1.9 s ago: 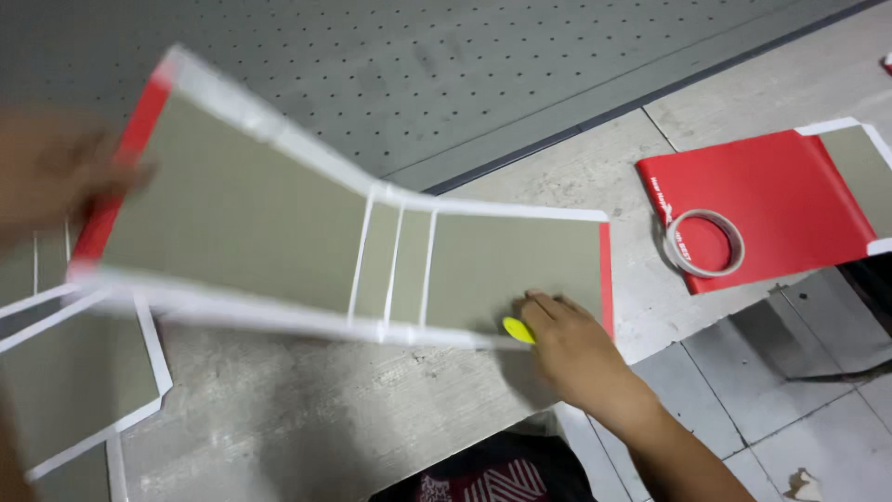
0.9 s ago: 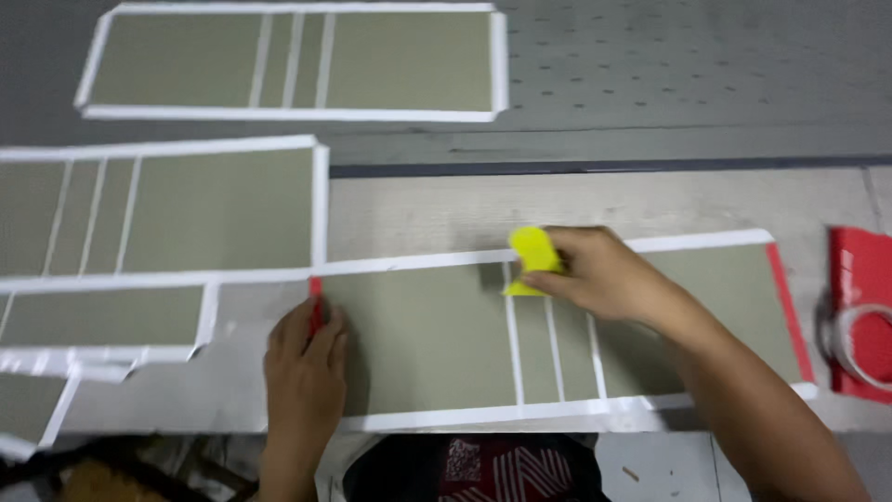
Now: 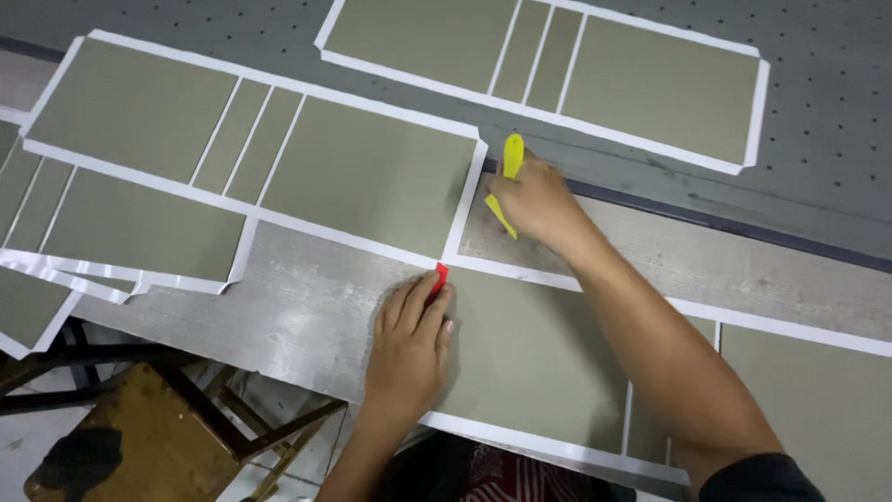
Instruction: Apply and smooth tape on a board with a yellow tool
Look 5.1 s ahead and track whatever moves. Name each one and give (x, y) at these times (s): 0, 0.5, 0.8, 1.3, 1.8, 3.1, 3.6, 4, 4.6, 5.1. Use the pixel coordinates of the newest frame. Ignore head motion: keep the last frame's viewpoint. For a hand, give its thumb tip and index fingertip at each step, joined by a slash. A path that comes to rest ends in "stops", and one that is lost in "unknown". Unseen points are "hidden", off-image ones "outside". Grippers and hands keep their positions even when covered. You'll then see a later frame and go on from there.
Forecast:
grey cover board with red folded edges: (669, 388) outside outside outside (731, 430) (714, 421) stops
yellow plastic scraper: (507, 181) (563, 216) (797, 287) (751, 268) outside outside (721, 52) outside outside outside
grey cover board with white flaps: (248, 139) (389, 91) (530, 54) (361, 202) stops
red-backed grey cover with white flaps: (538, 56) (538, 56) (538, 56) (538, 56) (538, 56) (538, 56) outside outside outside outside
left hand: (450, 324)/(452, 289) (521, 265)/(534, 198) (615, 286)/(618, 234) (728, 384)/(739, 322) (536, 353)/(547, 295) (840, 406)/(819, 322) (838, 406)/(812, 338) (828, 404)/(820, 351) (824, 409)/(820, 339) (802, 405)/(796, 333)
right hand: (482, 188)/(489, 187) (550, 228)/(539, 211) (785, 299)/(759, 274) (739, 278)/(759, 259) outside (877, 203)/(874, 189) (683, 95)/(745, 72) (772, 46)/(777, 26) outside outside

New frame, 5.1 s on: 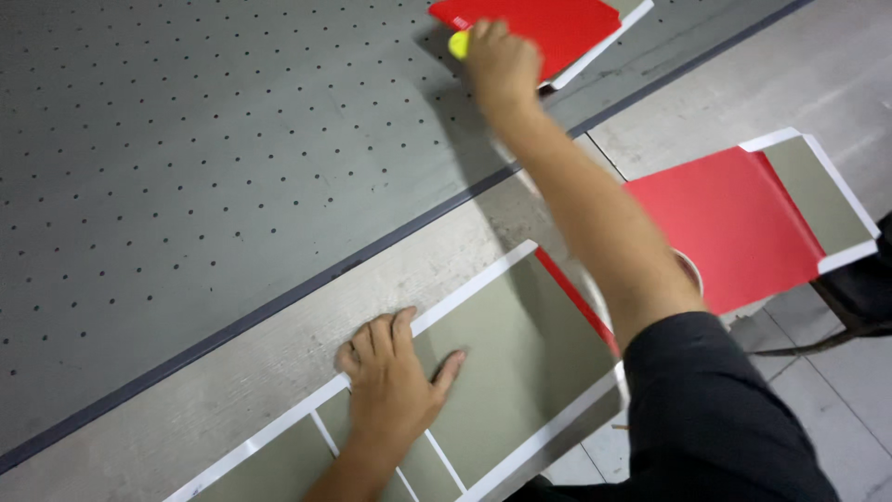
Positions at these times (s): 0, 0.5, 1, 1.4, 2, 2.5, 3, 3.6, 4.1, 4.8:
grey cover board with red folded edges: (383, 453) (383, 453) (383, 453) (386, 454) (383, 451) (388, 463) (396, 456) (403, 456) (399, 456) (391, 460)
yellow plastic scraper: (459, 45) (768, 205) (532, 210) (552, 301) (478, 317) (484, 329) (474, 339) (698, 170) (677, 277) (545, 335)
red-backed grey cover with white flaps: (546, 28) (698, 136) (692, 151) (692, 151) (692, 151) (692, 151) (692, 151) (713, 130) (677, 208) (623, 237)
roll of tape: (687, 272) (687, 272) (687, 272) (687, 272) (687, 272) (687, 272) (687, 272) (687, 272) (662, 363) (504, 342)
left hand: (462, 357)/(412, 314) (466, 351)/(417, 314) (471, 352)/(420, 307) (437, 348)/(432, 321) (424, 352)/(428, 326) (383, 421)/(371, 368) (380, 419)/(366, 371) (371, 425)/(366, 373) (371, 423)/(367, 374) (374, 412)/(363, 371)
right hand: (497, 56)/(494, 44) (775, 225)/(782, 216) (524, 229)/(525, 216) (574, 311)/(528, 313) (513, 328)/(467, 323) (503, 338)/(444, 329) (502, 330)/(463, 329) (685, 203)/(718, 180) (653, 288)/(661, 254) (510, 369)/(497, 300)

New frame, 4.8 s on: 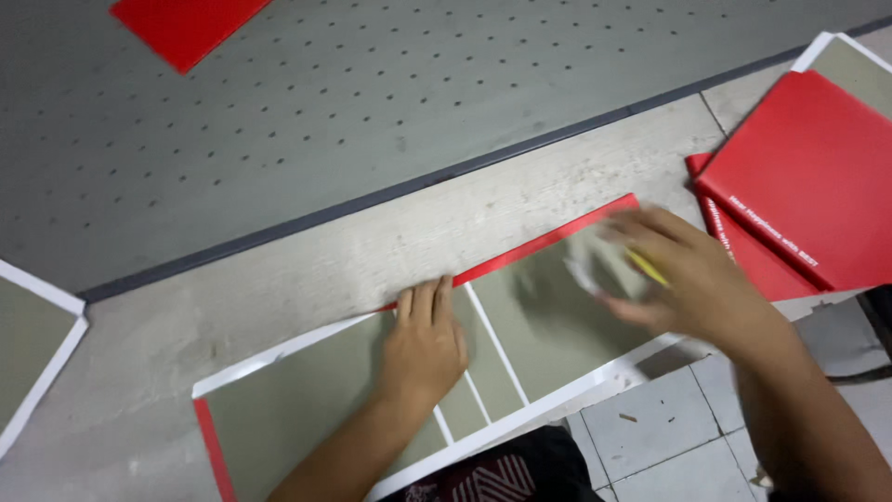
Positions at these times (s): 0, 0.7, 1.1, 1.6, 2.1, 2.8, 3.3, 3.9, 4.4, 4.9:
grey cover board with red folded edges: (457, 363) (466, 358) (467, 360) (469, 366) (466, 367) (468, 368) (460, 360) (457, 379) (458, 377) (547, 403)
yellow plastic scraper: (645, 266) (550, 293) (506, 267) (476, 335) (466, 356) (401, 290) (400, 349) (380, 370) (298, 331) (349, 334)
roll of tape: (599, 268) (492, 207) stops
left hand: (449, 315)/(446, 274) (461, 338)/(421, 274) (425, 333)/(416, 290) (410, 339)/(411, 290) (379, 346)/(379, 294) (352, 358)/(358, 310) (322, 359)/(339, 311) (279, 377)/(289, 329) (270, 375)/(281, 330) (345, 365)/(274, 306)
right hand: (599, 295)/(601, 226) (533, 295)/(540, 306) (507, 283)/(493, 277) (495, 336)/(457, 336) (476, 360)/(444, 362) (426, 315)/(401, 314) (427, 360)/(382, 359) (401, 359)/(357, 359) (333, 339)/(297, 336) (370, 344)/(354, 333)

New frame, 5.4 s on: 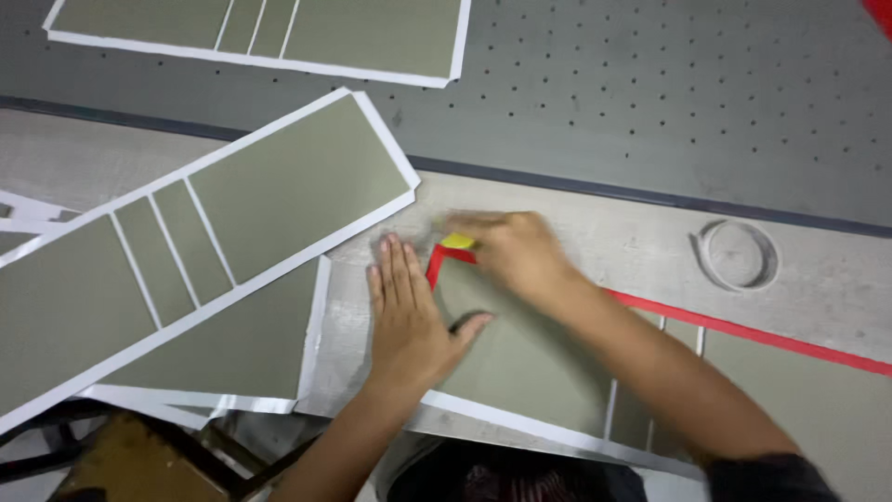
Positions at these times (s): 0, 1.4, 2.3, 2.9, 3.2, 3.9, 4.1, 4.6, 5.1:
grey cover board with red folded edges: (655, 382) (564, 324) (635, 295) (451, 359) (465, 358) (511, 334) (522, 343) (498, 324) (512, 336)
yellow plastic scraper: (456, 237) (540, 241) (576, 320) (603, 379) (731, 302) (510, 242) (343, 288) (317, 281) (325, 291)
left hand: (486, 318)/(411, 239) (496, 356)/(460, 255) (710, 258)/(790, 176) (392, 437)/(396, 439) unknown
right hand: (479, 265)/(457, 255) (528, 260)/(553, 258) outside/(748, 470) (648, 381)/(585, 348) (705, 309)/(691, 290) (504, 255)/(503, 259) (348, 309)/(351, 299) (315, 301)/(333, 279) (337, 300)/(331, 280)

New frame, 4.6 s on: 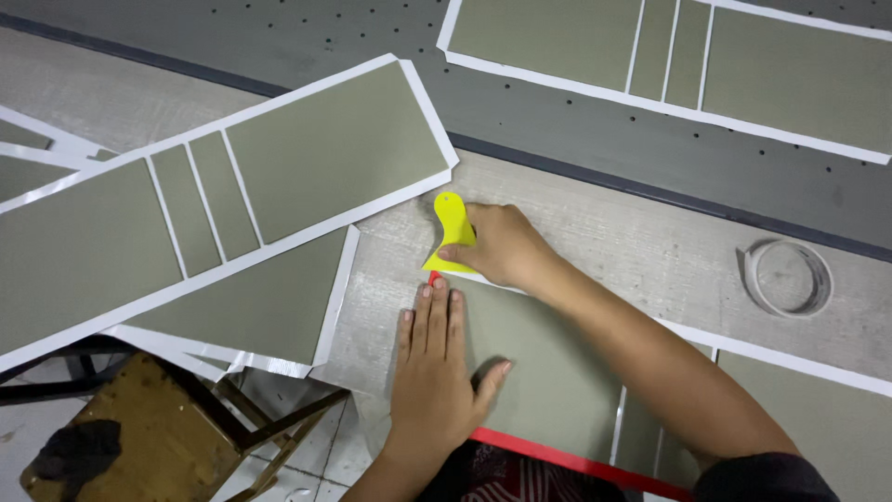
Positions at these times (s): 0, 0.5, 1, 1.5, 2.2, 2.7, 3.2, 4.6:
grey cover board with red folded edges: (663, 410) (658, 426) (650, 424) (650, 424) (649, 418) (646, 418) (644, 422) (644, 427)
yellow plastic scraper: (450, 234) (482, 257) outside outside outside (846, 435) (838, 475) (821, 445)
left hand: (508, 362)/(457, 294) (484, 367)/(449, 295) (638, 410)/(672, 345) (748, 431)/(766, 336) (744, 441)/(742, 368) (715, 405)/(742, 369) (715, 406)/(741, 374) (646, 388)/(666, 349)
right hand: (439, 254)/(464, 242) (491, 275)/(494, 250) outside outside outside/(867, 399) (844, 456)/(832, 418) (833, 474)/(807, 448) (812, 447)/(782, 411)

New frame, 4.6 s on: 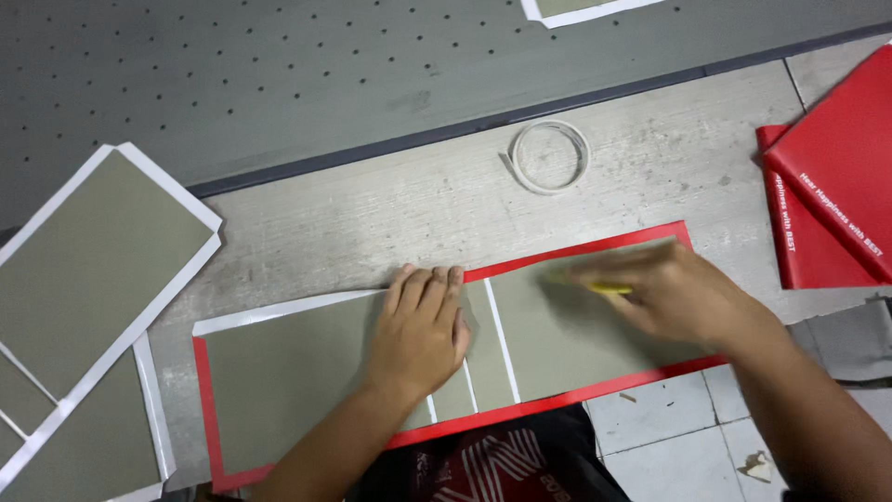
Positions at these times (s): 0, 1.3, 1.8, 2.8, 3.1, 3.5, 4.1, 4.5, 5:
grey cover board with red folded edges: (463, 349) (461, 347) (460, 356) (457, 347) (452, 346) (453, 358) (443, 354) (453, 363) (451, 356)
yellow plastic scraper: (605, 286) (511, 323) (438, 300) (369, 311) (353, 324) (363, 360) (293, 377) (252, 351) (227, 377)
left hand: (459, 313)/(460, 272) (376, 347)/(387, 287) (367, 340)/(382, 294) (293, 357)/(314, 309) (286, 349)/(305, 318) (265, 360)/(282, 316) (222, 372)/(241, 337) (214, 375)/(195, 345) (199, 377)/(159, 372)
right hand: (600, 290)/(568, 274) (517, 331)/(484, 326) (471, 313)/(434, 306) (389, 316)/(351, 316) (379, 334)/(338, 335) (384, 352)/(340, 359) (307, 366)/(262, 372) (276, 342)/(242, 348) (244, 361)/(219, 375)

